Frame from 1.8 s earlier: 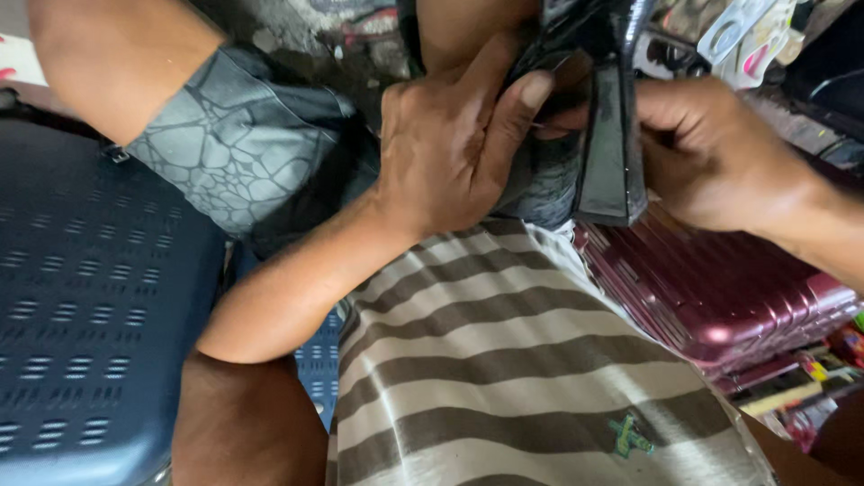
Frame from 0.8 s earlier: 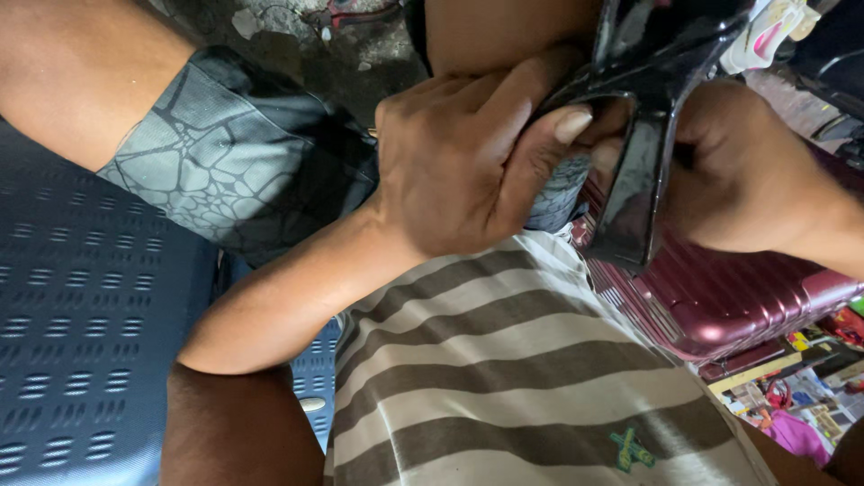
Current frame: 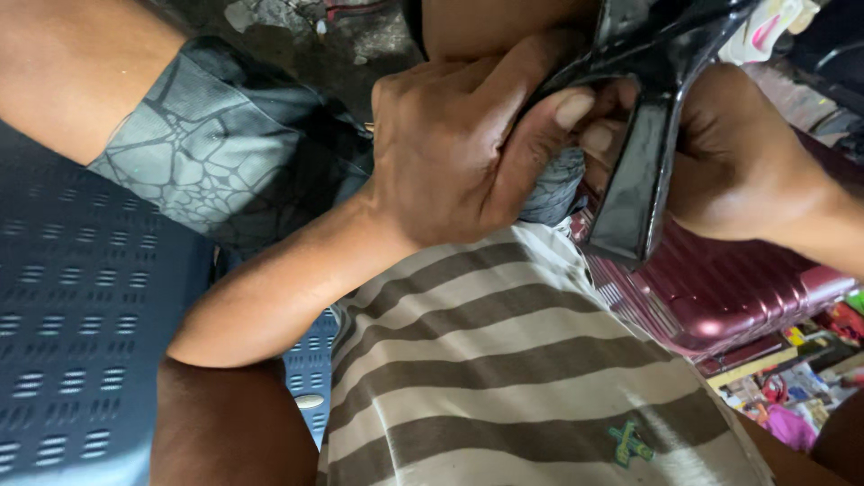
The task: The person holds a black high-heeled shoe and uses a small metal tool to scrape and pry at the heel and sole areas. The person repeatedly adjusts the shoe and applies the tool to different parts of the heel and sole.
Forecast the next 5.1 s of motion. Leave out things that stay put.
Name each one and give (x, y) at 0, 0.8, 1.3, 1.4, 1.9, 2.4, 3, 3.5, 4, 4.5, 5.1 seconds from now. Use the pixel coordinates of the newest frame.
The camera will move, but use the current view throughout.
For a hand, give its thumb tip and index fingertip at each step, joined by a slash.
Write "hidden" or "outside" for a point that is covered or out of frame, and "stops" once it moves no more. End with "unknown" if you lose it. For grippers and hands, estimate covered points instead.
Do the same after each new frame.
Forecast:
black high-heeled shoe: (632, 65) (545, 151) (517, 157) (512, 153) (380, 152) (351, 135) (363, 145) (367, 139) (389, 146) (562, 142) (604, 119)
metal awl with wooden handle: hidden hidden (729, 195) (757, 201) (596, 249) (536, 288) (528, 265) (529, 245) (532, 234) hidden hidden
left hand: (560, 105)/(566, 57) (535, 199)/(500, 163) (513, 182)/(488, 138) (487, 178)/(470, 148) (326, 145)/(374, 102) (323, 131)/(360, 87) (320, 130)/(357, 93) (331, 127)/(369, 98) (366, 157)/(393, 123) (533, 102)/(520, 73) (555, 105)/(540, 54)
right hand: (593, 144)/(598, 152) (605, 203)/(559, 183) (674, 208)/(616, 171) (718, 213)/(663, 165) (596, 270)/(556, 236) (551, 296)/(520, 273) (549, 274)/(519, 246) (562, 256)/(529, 228) (579, 253)/(532, 214) (615, 192)/(621, 169) (620, 185)/(570, 142)

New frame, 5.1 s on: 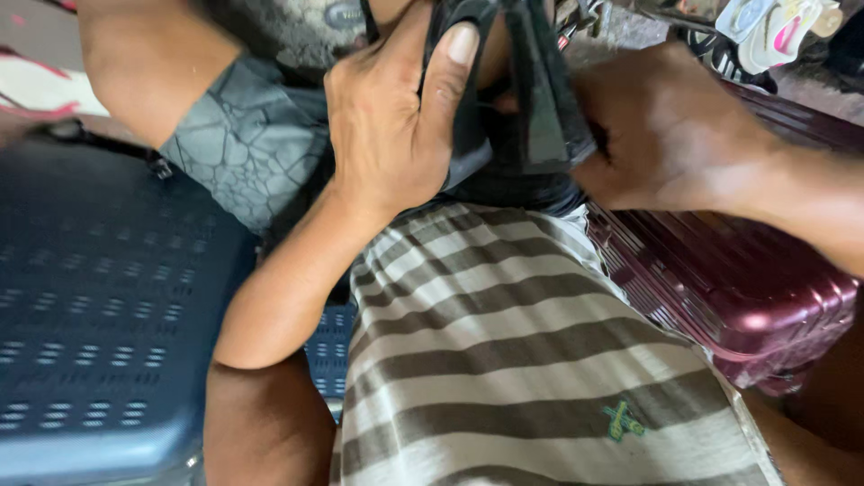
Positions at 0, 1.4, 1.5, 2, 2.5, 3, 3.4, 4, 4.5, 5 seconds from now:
black high-heeled shoe: (510, 54) (541, 1) (541, 2) (535, 2) (497, 61) (477, 117) (491, 116) (510, 135) (513, 151) (526, 135)
metal awl with wooden handle: hidden hidden hidden (514, 101) (502, 135) hidden hidden hidden hidden hidden
left hand: (457, 42)/(449, 9) (488, 33)/(473, 34) (482, 36)/(471, 31) (472, 37)/(469, 8) (477, 123)/(436, 80) (476, 178)/(455, 157) (478, 167)/(445, 132) (481, 159)/(457, 145) (488, 186)/(450, 181) (498, 182)/(465, 168)
right hand: (573, 137)/(517, 100) (544, 151)/(535, 107) (538, 141)/(536, 105) (524, 127)/(528, 98) (543, 153)/(502, 133) (521, 192)/(473, 172) (541, 203)/(508, 170) (511, 188)/(510, 169) (524, 204)/(519, 183) (572, 193)/(528, 184)

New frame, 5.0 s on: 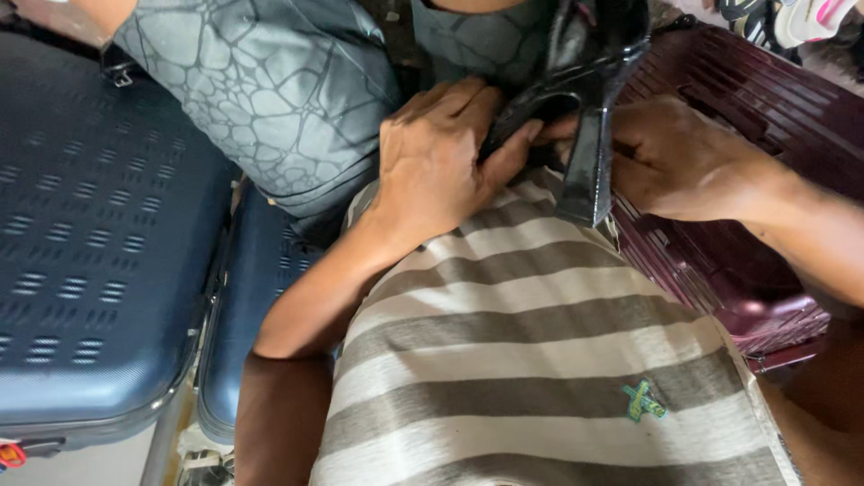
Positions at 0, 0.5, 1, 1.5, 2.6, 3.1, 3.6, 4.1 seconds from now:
black high-heeled shoe: (574, 78) (468, 50) (266, 60) (245, 87) (247, 50) (259, 53) (261, 53) (278, 107)
metal awl with wooden handle: hidden (716, 181) (576, 150) (441, 164) (407, 107) (411, 90) (424, 88) (444, 110)
left hand: (531, 131)/(497, 110) (457, 97)/(421, 87) (272, 100)/(317, 33) (276, 127)/(330, 54) (292, 87)/(302, 16) (294, 71)/(309, 21) (299, 81)/(317, 26) (320, 132)/(330, 36)
right hand: (601, 160)/(554, 143) (638, 168)/(617, 125) (586, 160)/(553, 118) (487, 194)/(454, 148) (453, 153)/(417, 84) (454, 143)/(426, 75) (466, 146)/(442, 75) (495, 166)/(471, 102)

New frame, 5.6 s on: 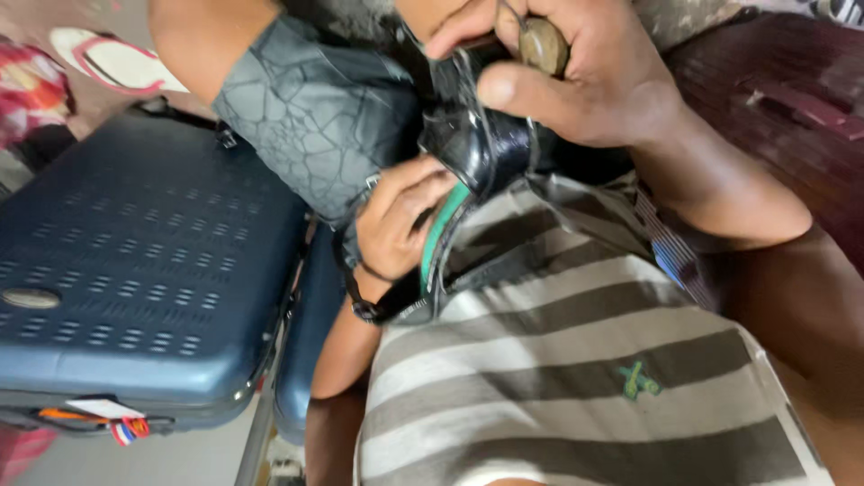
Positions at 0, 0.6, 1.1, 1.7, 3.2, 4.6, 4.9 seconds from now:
black high-heeled shoe: (462, 196) (451, 195) (422, 162) (407, 172) (444, 148) (461, 135) (462, 141)
metal awl with wooden handle: (537, 40) (506, 65) (551, 148) (435, 178) (463, 154) (520, 132) (491, 142)
left hand: (462, 187)/(452, 171) (450, 189)/(423, 36) (345, 95)/(428, 72) (326, 86)/(411, 68) (412, 64)/(408, 45) (463, 217)/(440, 127) (462, 229)/(441, 134)
right hand: (481, 71)/(468, 48) (460, 93)/(500, 63) (503, 151)/(485, 133) (482, 171)/(433, 167) (513, 156)/(476, 148) (517, 132)/(510, 128) (520, 139)/(500, 132)

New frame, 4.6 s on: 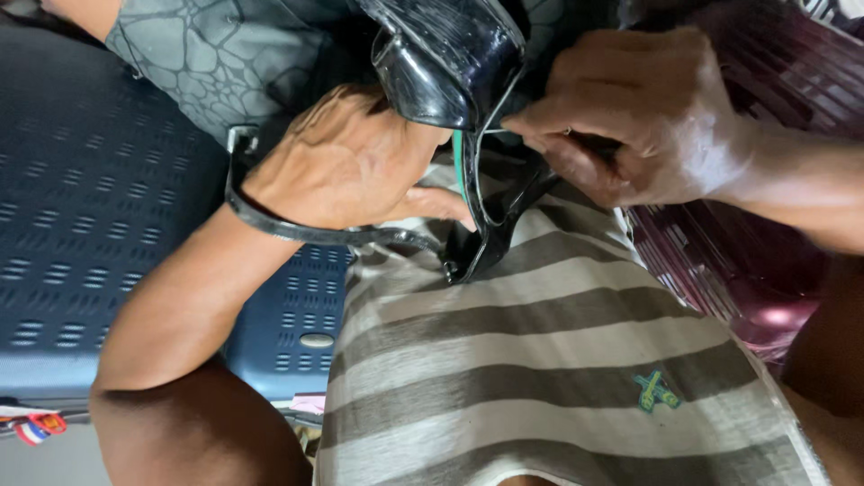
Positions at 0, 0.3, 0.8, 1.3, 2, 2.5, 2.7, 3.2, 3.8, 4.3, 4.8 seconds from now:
black high-heeled shoe: (466, 128) (467, 136) (463, 130) (459, 130) (507, 129) stops
metal awl with wooden handle: (540, 135) (503, 141) (504, 144) (499, 144) (567, 168) (618, 185) (618, 172) (614, 163) (604, 146) (606, 153) (603, 169)
left hand: (461, 225)/(441, 116) (459, 238)/(441, 124) (461, 238)/(439, 130) (459, 236)/(429, 149) (474, 246)/(443, 165) (481, 239)/(443, 172) (469, 236)/(450, 166) (467, 241)/(444, 169) (468, 244)/(417, 182) (482, 247)/(457, 159) (531, 174)/(508, 131)
right hand: (536, 134)/(529, 129) (536, 141)/(516, 132) (529, 145)/(520, 137) (521, 143)/(519, 136) (570, 169)/(562, 157) (585, 165)/(585, 156) (587, 164)/(582, 160) (569, 163)/(571, 155) (562, 154)/(565, 146) (555, 158)/(568, 144) (589, 179)/(566, 148)

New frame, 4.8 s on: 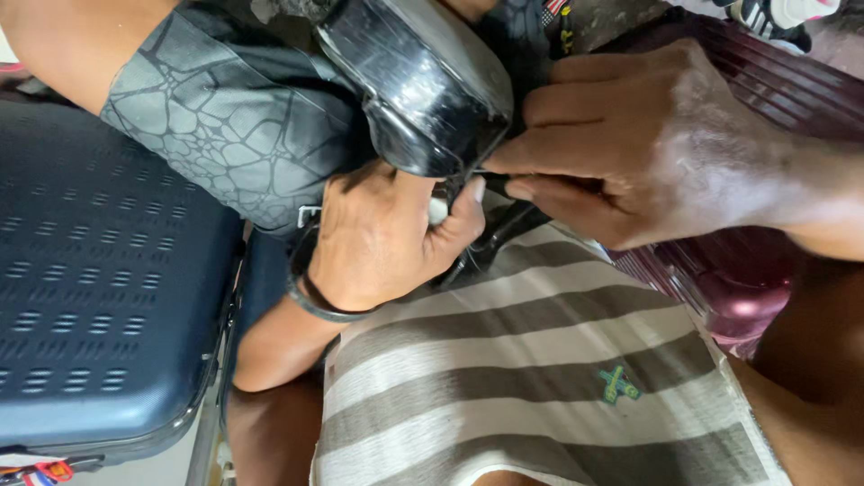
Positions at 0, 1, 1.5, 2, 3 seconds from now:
black high-heeled shoe: (452, 149) (510, 153) (503, 153) (402, 162) (385, 118)
metal awl with wooden handle: (540, 178) (550, 197) (552, 204) (567, 123) (563, 115)
left hand: (480, 188)/(455, 151) (507, 197)/(487, 157) (490, 201)/(472, 173) (383, 208)/(390, 151) (155, 120)/(160, 133)
right hand: (530, 188)/(504, 163) (581, 224)/(540, 171) (578, 218)/(551, 183) (595, 141)/(582, 120) (502, 190)/(493, 106)

